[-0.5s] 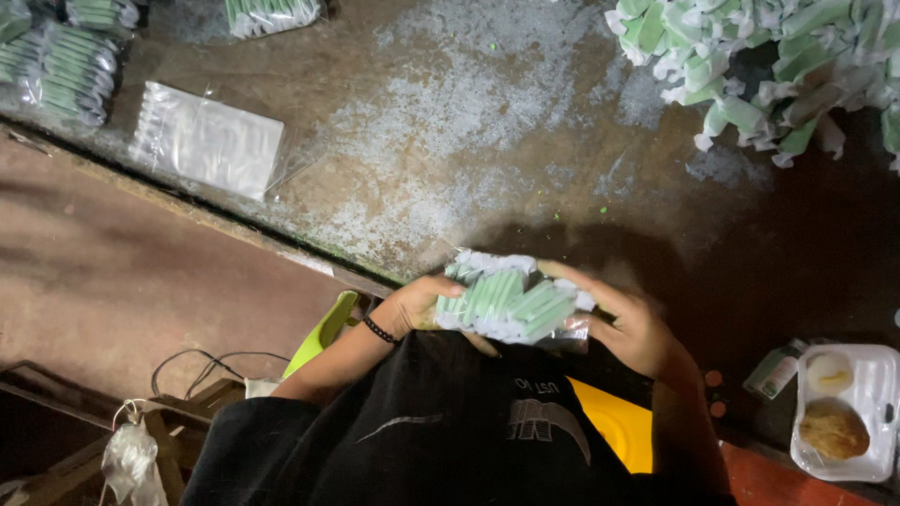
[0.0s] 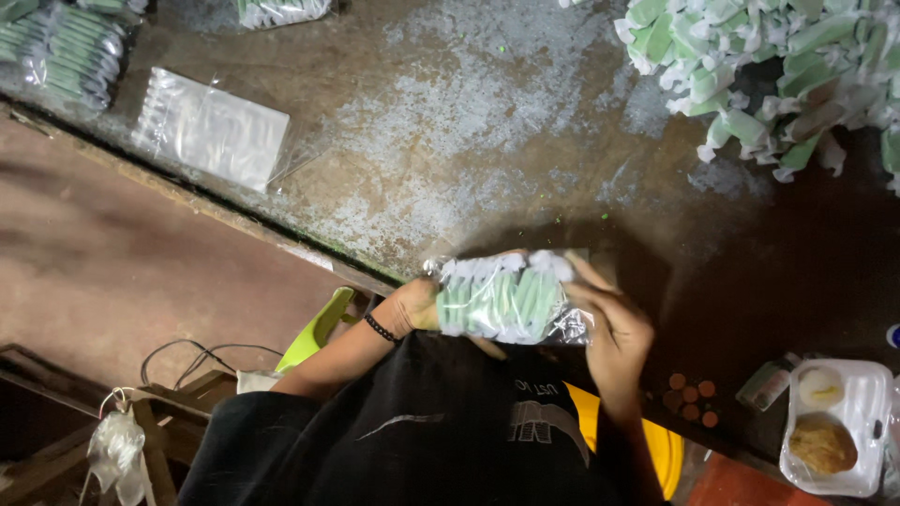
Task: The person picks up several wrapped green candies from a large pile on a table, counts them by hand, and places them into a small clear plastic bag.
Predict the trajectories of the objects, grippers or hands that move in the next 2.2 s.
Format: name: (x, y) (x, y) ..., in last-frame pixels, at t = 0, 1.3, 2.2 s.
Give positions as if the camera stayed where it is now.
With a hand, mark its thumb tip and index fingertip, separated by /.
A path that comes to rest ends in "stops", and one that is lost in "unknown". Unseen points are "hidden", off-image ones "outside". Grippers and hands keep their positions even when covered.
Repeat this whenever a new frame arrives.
clear plastic bag of green candies: (506, 299) (494, 247) (344, 196)
left hand: (455, 292)/(497, 286) (484, 192)/(480, 197) (337, 147)/(350, 156)
right hand: (575, 299)/(563, 277) (494, 257)/(528, 227) (376, 175)/(384, 174)

